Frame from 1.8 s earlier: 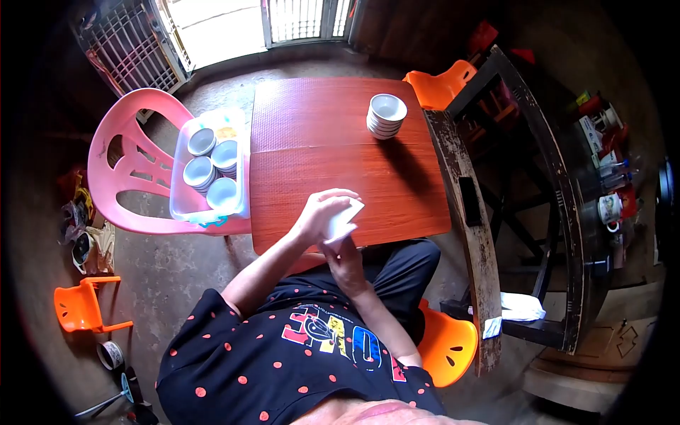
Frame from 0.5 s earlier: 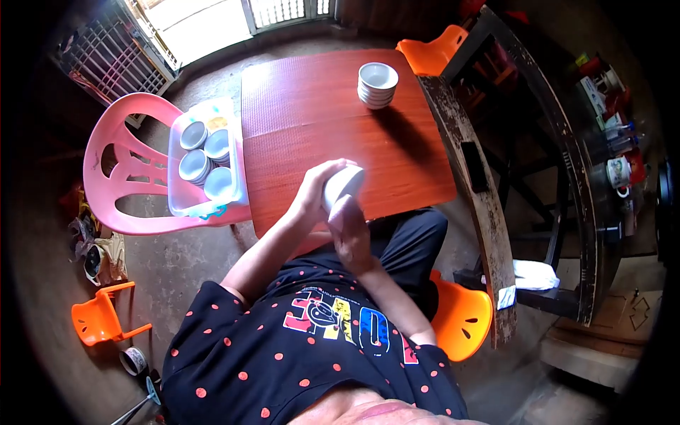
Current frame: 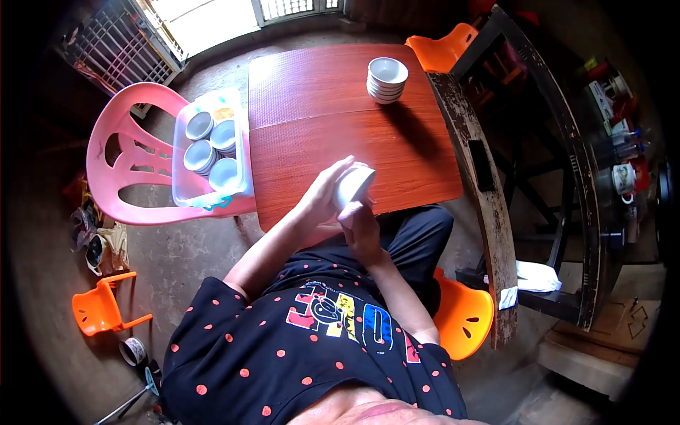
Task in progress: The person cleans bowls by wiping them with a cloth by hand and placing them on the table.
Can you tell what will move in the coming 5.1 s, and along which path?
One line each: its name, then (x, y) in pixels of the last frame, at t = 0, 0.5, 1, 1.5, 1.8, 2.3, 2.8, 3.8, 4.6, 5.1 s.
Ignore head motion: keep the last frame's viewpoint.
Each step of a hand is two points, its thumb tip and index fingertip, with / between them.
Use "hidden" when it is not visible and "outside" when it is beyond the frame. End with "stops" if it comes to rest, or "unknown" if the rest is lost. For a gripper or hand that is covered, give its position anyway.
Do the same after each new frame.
white ceramic bowl: (353, 187) (355, 183) (343, 200) (345, 199) (359, 202) (363, 197) (358, 187) (346, 197) (351, 186) (341, 195)
pink cloth: (351, 211) (367, 194) (341, 222) (345, 217) (363, 216) (365, 207) (355, 201) (344, 211) (356, 189) (346, 199)
left hand: (349, 161)/(366, 169) (356, 178)/(356, 167) (353, 175)/(364, 184) (354, 175)/(364, 182) (360, 180)/(366, 176) (357, 181)/(365, 171) (356, 173)/(366, 168) (345, 170)/(350, 180) (347, 172)/(357, 168) (339, 170)/(345, 179)
right hand: (341, 219)/(347, 201) (353, 207)/(351, 201) (321, 243)/(331, 213) (331, 228)/(338, 201) (384, 197)/(363, 191) (375, 191)/(360, 188) (335, 219)/(337, 207) (337, 223)/(339, 199) (336, 214)/(335, 200) (331, 229)/(330, 206)

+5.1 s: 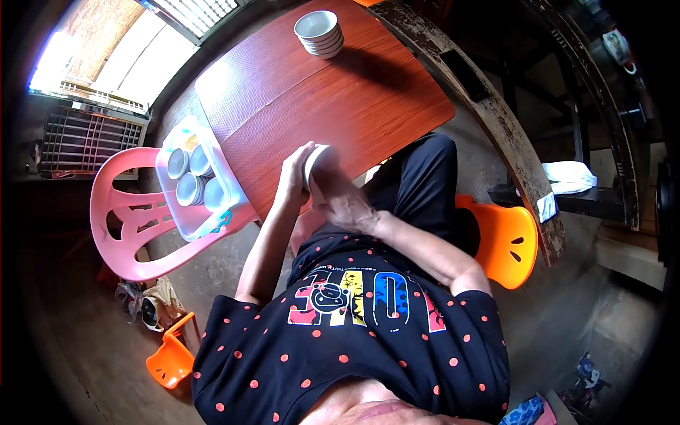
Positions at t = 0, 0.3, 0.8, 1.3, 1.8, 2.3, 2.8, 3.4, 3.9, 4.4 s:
white ceramic bowl: (318, 167) (315, 164) (312, 165) (312, 151) (328, 143) (332, 152) (336, 177) (323, 163) (349, 156) (355, 156)
pink cloth: (324, 168) (317, 171) (318, 165) (319, 158) (351, 144) (360, 154) (353, 149) (331, 155) (344, 143) (348, 150)
left hand: (305, 143)/(318, 148) (303, 139)/(318, 146) (302, 144)/(318, 151) (300, 131)/(314, 129) (308, 147)/(315, 124) (340, 186)/(326, 134) (340, 196)/(336, 155) (336, 177)/(343, 165) (358, 194)/(361, 183) (364, 201)/(364, 184)
right hand: (322, 204)/(310, 182) (320, 196)/(305, 178) (322, 184)/(306, 169) (304, 180)/(305, 171) (343, 143)/(335, 140) (371, 132)/(352, 127) (348, 145)/(341, 157) (313, 188)/(320, 152) (357, 137)/(333, 140) (372, 135)/(339, 139)

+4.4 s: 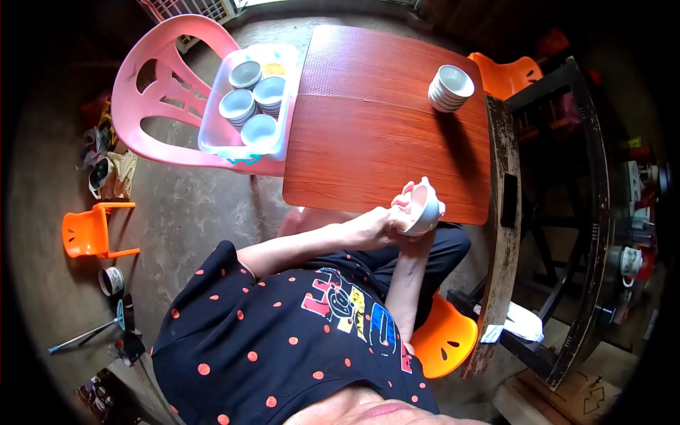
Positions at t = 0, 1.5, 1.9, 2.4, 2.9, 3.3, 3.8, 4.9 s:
white ceramic bowl: (423, 209) (259, 120) (260, 130) stops
pink cloth: (414, 198) (422, 234) (422, 234) (436, 237) (473, 180) (465, 108) (400, 144) (412, 194)
stack of white bowls: (448, 92) (448, 92) (448, 92) (448, 92) (448, 92) (446, 94) (376, 142) (365, 158)
white ceramic bowl: (455, 82) (455, 82) (455, 82) (455, 82) (455, 82) (450, 85) (378, 135) (368, 148)
left hand: (400, 245)/(408, 233) (244, 136)/(250, 136) (241, 146)/(254, 144) (238, 145)/(259, 137) (399, 74)/(395, 63) (441, 57)/(457, 80) (360, 109)/(381, 120) (363, 176)/(366, 164)
right hand: (439, 202)/(414, 185) (436, 231)/(437, 213) (437, 229)/(435, 213) (452, 237)/(455, 219) (488, 176)/(483, 176) (487, 108)/(471, 94) (415, 144)/(402, 132) (435, 200)/(426, 182)

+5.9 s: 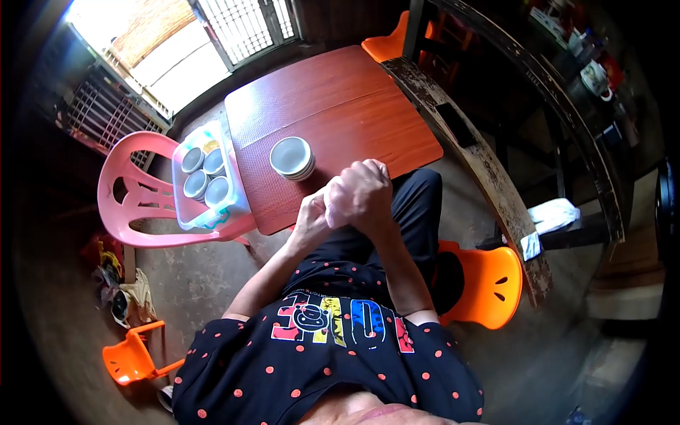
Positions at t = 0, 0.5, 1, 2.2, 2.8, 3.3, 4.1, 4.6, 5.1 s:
pink cloth: (338, 202) (349, 209) (368, 193) (378, 196) (343, 193) (346, 201) (359, 199) (359, 205) (368, 199)
white ceramic bowl: (329, 171) (340, 186) (351, 203) (357, 205) (329, 196) hidden hidden hidden (340, 200)
left hand: (348, 203)/(349, 197) (354, 207)/(356, 206) (350, 199)/(358, 200) (354, 204)/(356, 202) (326, 184)/(341, 175) (346, 205)/(347, 201) (353, 208)/(351, 203) (355, 205)/(351, 204) (325, 192)/(353, 186)
right hand: (340, 184)/(353, 184) (351, 186)/(361, 190) (365, 181)/(370, 183) (373, 175)/(364, 181) (343, 177)/(340, 165) (347, 182)/(352, 191) (361, 180)/(363, 195) (364, 180)/(366, 189) (358, 187)/(352, 163)

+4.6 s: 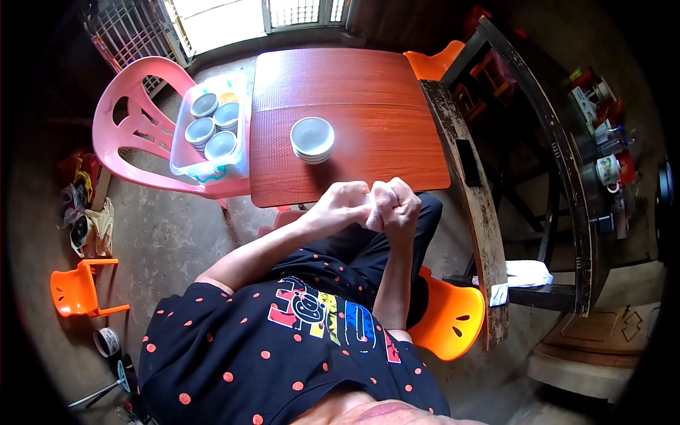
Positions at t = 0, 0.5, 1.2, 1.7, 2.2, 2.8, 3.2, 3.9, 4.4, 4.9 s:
pink cloth: (376, 210) (391, 209) (393, 206) (388, 198) (377, 195) (363, 239) (355, 226) (350, 228) (346, 223) (363, 224)
white ceramic bowl: hidden (367, 201) (370, 196) (368, 203) (371, 220) (345, 223) (346, 199) (337, 221) (343, 222) (348, 223)
left hand: (374, 210)/(368, 207) (355, 188)/(378, 190) (353, 217)/(368, 203) (362, 237)/(374, 215) (363, 249)/(369, 234) (339, 224)/(363, 207) (334, 211)/(356, 197) (346, 248)/(348, 234) (349, 243)/(351, 232) (347, 249)/(351, 240)
right hand: (390, 188)/(386, 197) (387, 194)/(387, 170) (399, 197)/(385, 176) (401, 191)/(382, 181) (387, 196)/(370, 193) (361, 217)/(347, 206) (364, 208)/(357, 190) (351, 199)/(346, 198) (354, 196)/(354, 197) (363, 195)/(362, 205)

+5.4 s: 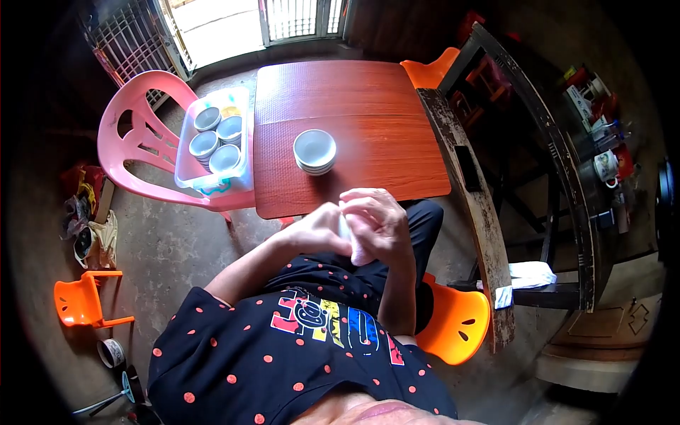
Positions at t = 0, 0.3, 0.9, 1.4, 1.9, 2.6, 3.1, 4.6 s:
pink cloth: (360, 243) (357, 243) (364, 226) (375, 231) (365, 254) (392, 228) (357, 239) (384, 225)
white ceramic bowl: (346, 225) (353, 207) (345, 219) (353, 218) (342, 237) (362, 222) (355, 203) (359, 216)
left hand: (355, 251)/(364, 237) (335, 218)/(358, 195) (348, 250)/(358, 227) (350, 249)/(361, 226) (330, 259)/(361, 220) (351, 262)/(356, 248) (323, 200)/(354, 187) (353, 244)/(360, 230)
right hand: (356, 219)/(353, 205) (369, 222)/(362, 202) (365, 207)/(356, 193) (381, 200)/(361, 187) (365, 222)/(348, 210) (392, 205)/(379, 192) (372, 230)/(370, 202) (375, 211)/(372, 191)

